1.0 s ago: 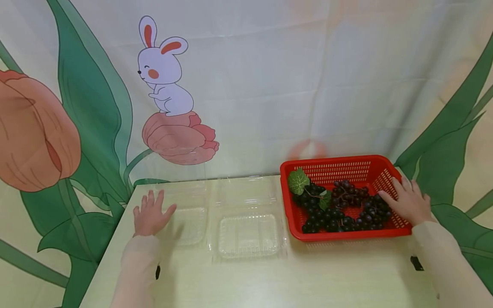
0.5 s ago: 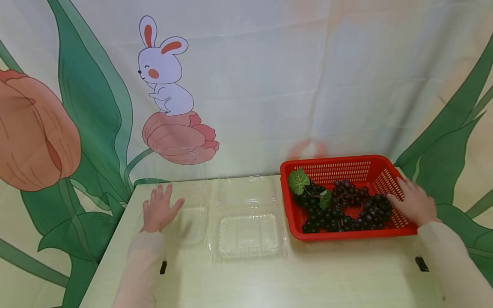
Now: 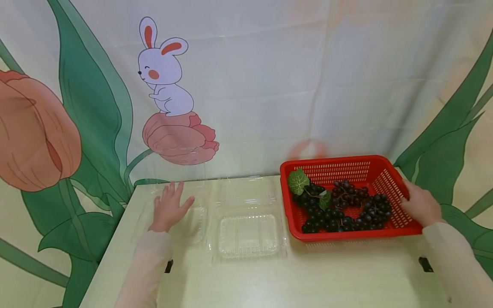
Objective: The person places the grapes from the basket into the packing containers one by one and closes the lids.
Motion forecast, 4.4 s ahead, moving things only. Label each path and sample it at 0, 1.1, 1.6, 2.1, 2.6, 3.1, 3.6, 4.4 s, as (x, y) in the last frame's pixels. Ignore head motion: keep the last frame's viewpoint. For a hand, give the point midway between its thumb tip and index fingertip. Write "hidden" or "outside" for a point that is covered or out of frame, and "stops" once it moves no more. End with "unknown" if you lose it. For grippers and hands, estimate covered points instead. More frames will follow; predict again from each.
left hand: (189, 186) (213, 187) unknown

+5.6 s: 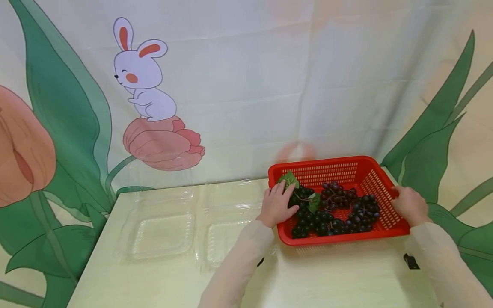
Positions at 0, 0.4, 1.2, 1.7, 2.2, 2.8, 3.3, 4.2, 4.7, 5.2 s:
bunch of dark grapes with green leaves: (303, 198) (303, 198) (303, 198) (303, 198) (306, 198) (306, 199) (307, 201) (305, 199) (306, 199) (313, 203)
left hand: (286, 190) (288, 189) (293, 191) (290, 192) (290, 195) (290, 194) (290, 192) (289, 184) (289, 181) (294, 183)

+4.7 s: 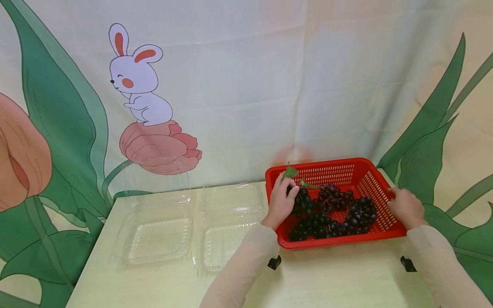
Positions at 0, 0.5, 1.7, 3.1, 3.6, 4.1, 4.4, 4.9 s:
bunch of dark grapes with green leaves: (303, 201) (309, 205) (310, 212) (312, 213) stops
left hand: (286, 183) (290, 185) (292, 191) (298, 201) (298, 200) (300, 196) (302, 194) (304, 199)

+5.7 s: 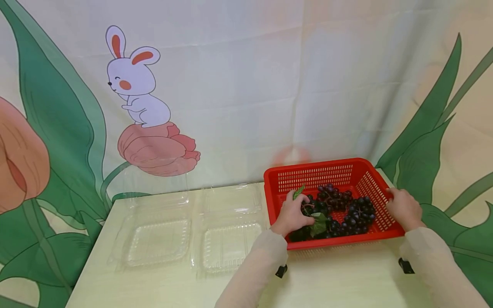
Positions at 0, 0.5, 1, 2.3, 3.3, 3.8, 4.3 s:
bunch of dark grapes with green leaves: (311, 216) (312, 215) (312, 212) (295, 192) (265, 205) (244, 213) (232, 223)
left hand: (300, 205) (298, 205) (297, 202) (280, 185) (248, 195) (231, 202) (222, 211)

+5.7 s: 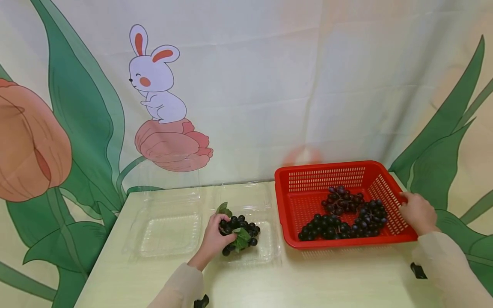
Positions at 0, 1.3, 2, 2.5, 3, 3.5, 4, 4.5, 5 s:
left hand: (229, 220) (224, 216) (228, 221) (227, 217) (229, 210) (241, 201) (253, 199) (269, 199) (283, 197)

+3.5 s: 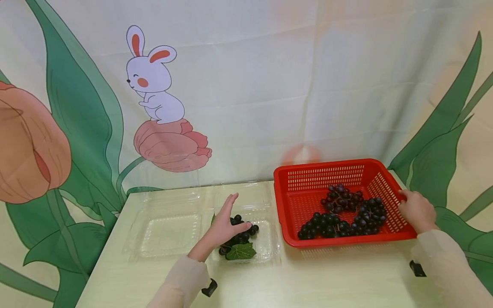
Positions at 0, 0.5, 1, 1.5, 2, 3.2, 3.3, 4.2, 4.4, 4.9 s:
left hand: (240, 201) (252, 199) (268, 198) (282, 196) (293, 195) (303, 196) (304, 197) (309, 211) stops

